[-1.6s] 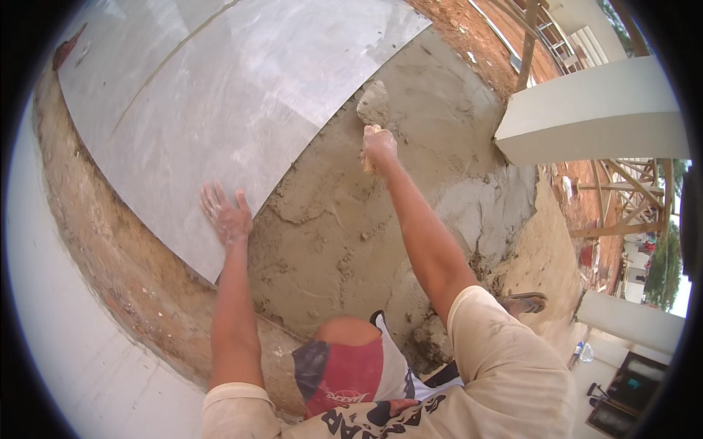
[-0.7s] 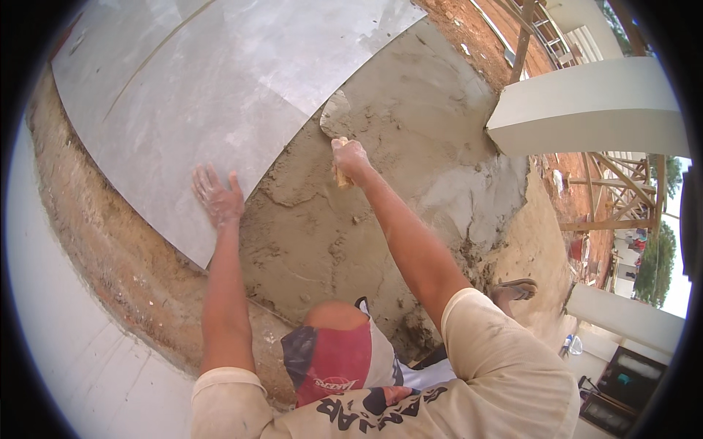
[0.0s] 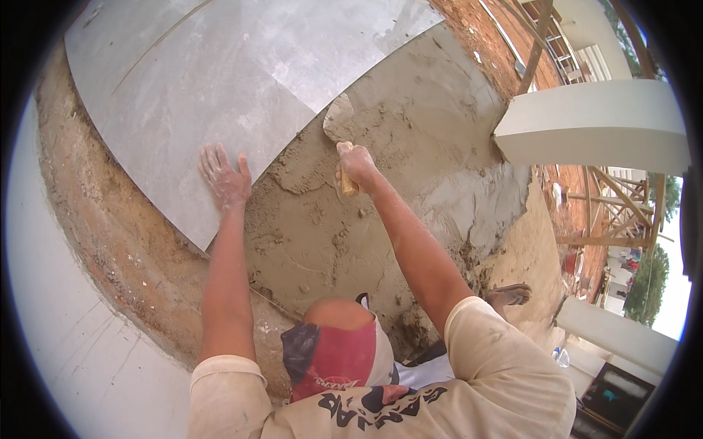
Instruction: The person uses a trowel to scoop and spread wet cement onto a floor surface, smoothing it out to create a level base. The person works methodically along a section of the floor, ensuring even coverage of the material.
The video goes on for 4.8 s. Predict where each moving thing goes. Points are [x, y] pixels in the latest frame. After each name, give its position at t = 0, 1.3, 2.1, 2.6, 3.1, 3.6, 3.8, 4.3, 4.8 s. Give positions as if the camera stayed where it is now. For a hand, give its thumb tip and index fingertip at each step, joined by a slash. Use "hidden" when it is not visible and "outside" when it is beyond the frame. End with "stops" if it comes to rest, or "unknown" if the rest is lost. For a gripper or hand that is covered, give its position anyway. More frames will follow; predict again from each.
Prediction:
metal trowel with wooden handle: [339, 128] [311, 243] [452, 252] [447, 307] [442, 304] [439, 287] [455, 269] [451, 298] [446, 282]
left hand: [240, 156]/[216, 143] [222, 192]/[207, 185] [288, 364]/[252, 359] [302, 323]/[269, 315] [267, 324]/[241, 313] [251, 340]/[234, 337] [249, 339]/[233, 336] [285, 318]/[272, 319] [291, 304]/[288, 305]
right hand: [339, 143]/[340, 158] [333, 260]/[338, 247] [466, 272]/[459, 255] [471, 311]/[463, 294] [465, 304]/[462, 287] [462, 293]/[461, 275] [469, 277]/[471, 261] [467, 300]/[468, 298] [477, 292]/[473, 289]

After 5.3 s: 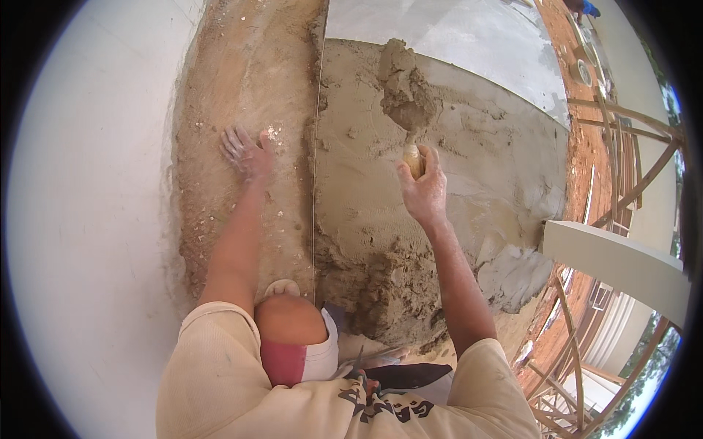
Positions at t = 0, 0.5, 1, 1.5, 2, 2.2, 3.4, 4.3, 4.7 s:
metal trowel with wooden handle: [408, 108] [366, 107] [350, 147] [346, 122] [373, 100] [371, 87] [412, 93] [449, 324] [426, 321]
right hand: [403, 165]/[416, 152] [378, 129]/[379, 139] [365, 165]/[381, 162] [360, 141]/[370, 150] [384, 122]/[398, 119] [383, 100]/[397, 99] [421, 104]/[434, 106] [445, 347]/[455, 349] [425, 345]/[422, 355]

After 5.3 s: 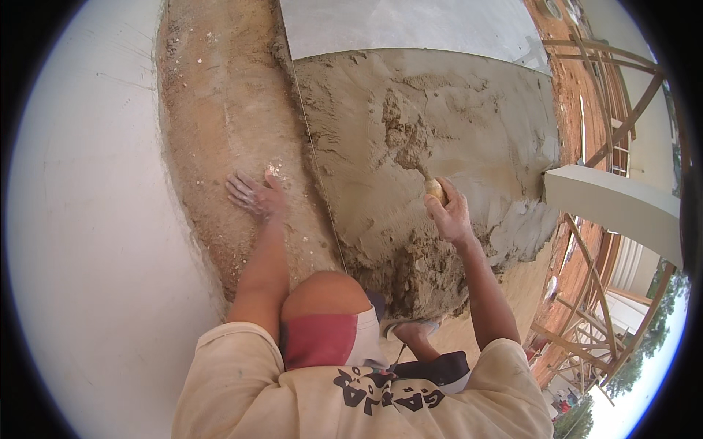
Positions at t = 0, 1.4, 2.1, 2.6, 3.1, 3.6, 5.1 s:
metal trowel with wooden handle: [411, 148] [374, 84] [333, 102] [397, 84] [347, 85] [331, 78] [341, 148]
right hand: [431, 197]/[434, 185] [389, 97]/[403, 87] [353, 117]/[367, 112] [411, 93]/[424, 92] [376, 93]/[386, 95] [361, 78]/[373, 81] [370, 157]/[381, 146]

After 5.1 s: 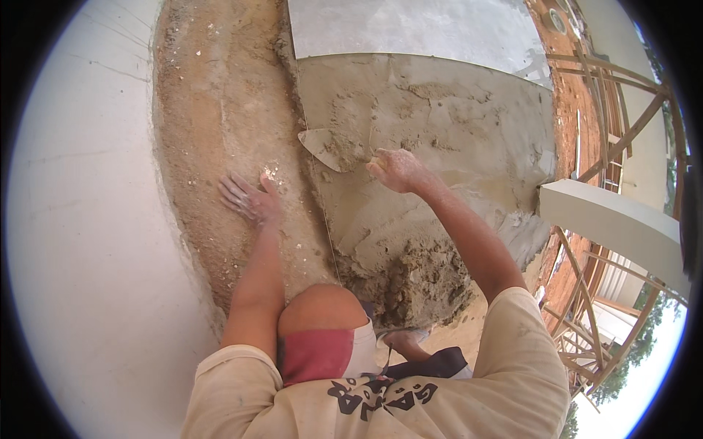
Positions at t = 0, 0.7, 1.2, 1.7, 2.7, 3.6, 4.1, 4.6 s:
metal trowel with wooden handle: [341, 154] [302, 133] [301, 127] [303, 127] [328, 137] [317, 119] stops
right hand: [370, 165]/[382, 154] [313, 175]/[326, 161] [315, 172]/[328, 159] [313, 176]/[327, 160] [333, 180]/[346, 170] [324, 166]/[337, 158] [314, 168]/[328, 158] [318, 173]/[334, 159]

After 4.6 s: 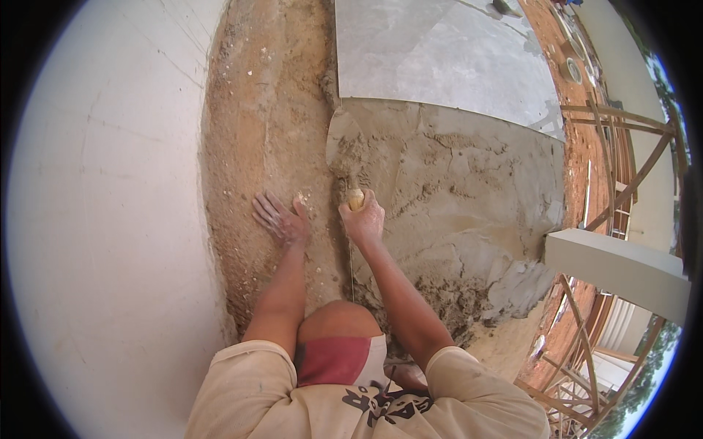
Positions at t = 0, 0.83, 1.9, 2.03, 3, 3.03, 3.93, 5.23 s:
metal trowel with wooden handle: [349, 158] [363, 182] [363, 188] [367, 185] [406, 239] [407, 240] [494, 344] [531, 277]
right hand: [347, 205]/[362, 194] [363, 229]/[374, 219] [363, 228]/[378, 216] [367, 228]/[381, 216] [402, 278]/[413, 267] [405, 281]/[415, 270] [481, 372]/[491, 363] [527, 294]/[523, 290]

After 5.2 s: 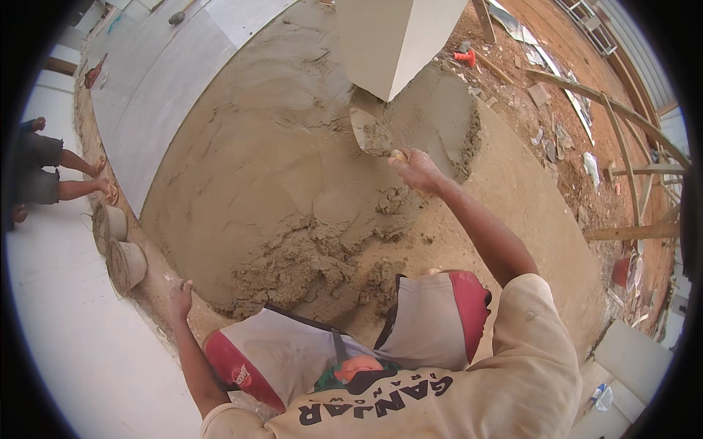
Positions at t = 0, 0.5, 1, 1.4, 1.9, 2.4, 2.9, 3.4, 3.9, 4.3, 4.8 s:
metal trowel with wooden handle: [376, 138] [323, 77] [305, 127] [343, 145] [337, 238] [340, 298] [260, 205] [243, 101] [258, 109] [246, 127] [252, 120]
left hand: [190, 283]/[181, 281] [230, 349]/[221, 349] [243, 349]/[235, 347] [238, 394]/[236, 391] [260, 384]/[254, 372] [290, 380]/[306, 359] [276, 358]/[290, 342] [281, 376]/[287, 371] [320, 371]/[327, 368] [334, 373]/[338, 369] [339, 367]/[335, 363]
right hand: [391, 161]/[398, 158] [327, 93]/[332, 98] [319, 134]/[325, 131] [365, 150]/[366, 143] [369, 251]/[356, 234] [362, 298]/[355, 282] [302, 219]/[295, 206] [265, 123]/[268, 105] [275, 107]/[281, 97] [261, 128]/[274, 128] [258, 121]/[267, 110]

